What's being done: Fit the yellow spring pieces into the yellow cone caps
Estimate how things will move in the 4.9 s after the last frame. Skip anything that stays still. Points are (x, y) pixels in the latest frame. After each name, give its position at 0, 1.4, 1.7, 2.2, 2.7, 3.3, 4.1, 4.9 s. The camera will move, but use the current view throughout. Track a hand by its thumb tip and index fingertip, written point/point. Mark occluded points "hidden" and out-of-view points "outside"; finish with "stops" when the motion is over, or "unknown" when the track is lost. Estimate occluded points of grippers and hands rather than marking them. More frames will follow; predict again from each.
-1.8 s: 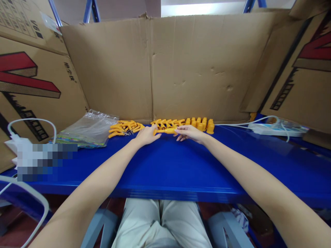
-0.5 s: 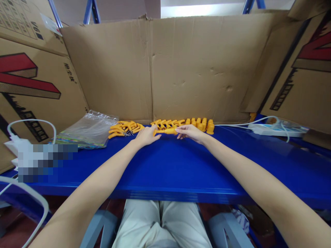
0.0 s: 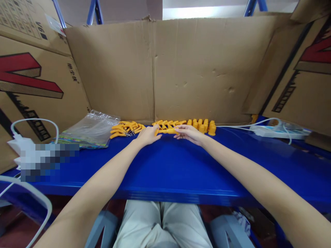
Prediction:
yellow spring piece with handle: (158, 132) (152, 124) stops
yellow cone cap: (172, 131) (157, 127) (156, 129) (156, 129) (156, 129) (156, 129) (156, 129) hidden
yellow spring piece with handle: hidden hidden hidden hidden hidden (131, 129) (141, 119) (156, 130)
yellow cone cap: hidden hidden (202, 129) (201, 130) (201, 131) (199, 131) (180, 134) (180, 133)
left hand: (161, 135)/(158, 131) (144, 129)/(144, 124) (148, 131)/(149, 129) (150, 133)/(151, 133) (151, 133)/(152, 135) (132, 133)/(135, 130) (142, 119)/(143, 119) (156, 133)/(156, 133)
right hand: (174, 130)/(173, 129) (152, 133)/(151, 125) (169, 124)/(162, 116) (200, 127)/(199, 126) (197, 134)/(198, 133) (197, 134)/(197, 132) (176, 141)/(180, 138) (180, 138)/(179, 133)

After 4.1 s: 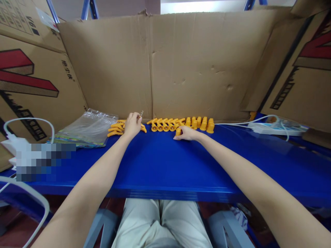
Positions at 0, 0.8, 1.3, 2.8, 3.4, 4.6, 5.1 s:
yellow spring piece with handle: (139, 117) (154, 129) (155, 133) (155, 130) stops
yellow cone cap: (178, 132) (178, 131) (176, 132) (171, 130) stops
left hand: (140, 118)/(140, 117) (154, 131)/(155, 131) (156, 134)/(157, 134) (156, 133)/(157, 129) stops
right hand: (175, 139)/(178, 136) (178, 136)/(177, 131) (178, 135)/(177, 133) (170, 134)/(168, 127) (172, 122)/(173, 134) (173, 131)/(171, 126) (173, 130)/(171, 127)

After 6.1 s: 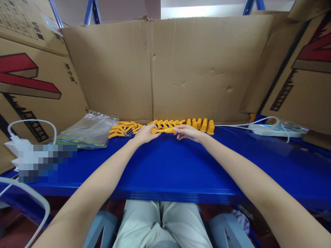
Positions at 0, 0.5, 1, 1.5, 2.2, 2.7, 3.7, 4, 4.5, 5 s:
yellow spring piece with handle: (155, 131) (155, 131) (158, 112) (147, 124) (147, 123) (147, 123) hidden hidden hidden hidden
yellow cone cap: (170, 131) (170, 129) (168, 113) hidden hidden hidden hidden hidden hidden hidden
yellow spring piece with handle: hidden hidden hidden hidden hidden (134, 120) (153, 128) (155, 130) stops
yellow cone cap: (210, 129) (210, 129) (210, 129) (210, 129) (210, 129) (210, 129) (210, 129) (210, 129) (209, 132) (199, 130)
left hand: (159, 134)/(156, 130) (160, 134)/(157, 128) (155, 135)/(151, 136) (144, 137)/(143, 135) (140, 133)/(143, 128) (135, 124)/(134, 117) (149, 122)/(152, 118) (152, 127)/(158, 123) (153, 137)/(154, 131) (154, 134)/(155, 130)
right hand: (173, 130)/(173, 131) (173, 128)/(173, 129) (164, 116)/(164, 109) (150, 129)/(147, 128) (150, 129)/(148, 128) (151, 130)/(148, 124) (186, 121)/(186, 110) (209, 121)/(210, 114) (205, 132)/(208, 130) (197, 133)/(197, 127)

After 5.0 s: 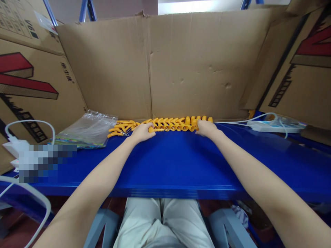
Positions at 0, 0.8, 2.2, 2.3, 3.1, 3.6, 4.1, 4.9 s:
yellow cone cap: (198, 128) (178, 129) (173, 130) stops
right hand: (196, 131)/(196, 124) (180, 131)/(176, 127) (176, 122)/(175, 135) (176, 123)/(173, 133) (173, 128)/(173, 128) (175, 124)/(174, 132) (175, 124)/(176, 134) (174, 133)/(173, 128)

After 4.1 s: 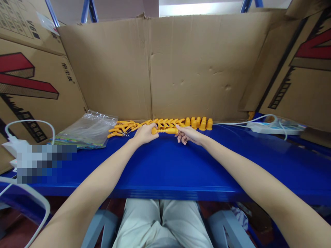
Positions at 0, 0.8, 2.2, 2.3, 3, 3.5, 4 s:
yellow spring piece with handle: (156, 131) (155, 131) (156, 131) (156, 131) (155, 131) (156, 131) (179, 110)
yellow cone cap: (172, 131) (171, 131) (171, 131) (171, 131) (170, 131) (171, 131) (190, 111)
right hand: (174, 125)/(176, 135) (174, 133)/(173, 129) (174, 127)/(176, 133) (174, 126)/(176, 133) (174, 131)/(173, 130) (174, 129)/(175, 129) (185, 113)/(186, 109)

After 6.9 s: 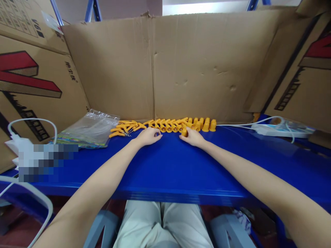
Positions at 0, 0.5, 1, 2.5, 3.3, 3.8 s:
yellow spring piece with handle: (116, 134) hidden hidden (156, 132) (159, 135) (159, 135)
left hand: (161, 135)/(160, 137) (127, 130)/(123, 127) unknown
right hand: (180, 135)/(184, 134) (179, 137)/(184, 136) (179, 137)/(184, 136) (179, 137)/(183, 136) (181, 135)/(178, 132) (178, 136)/(176, 132)

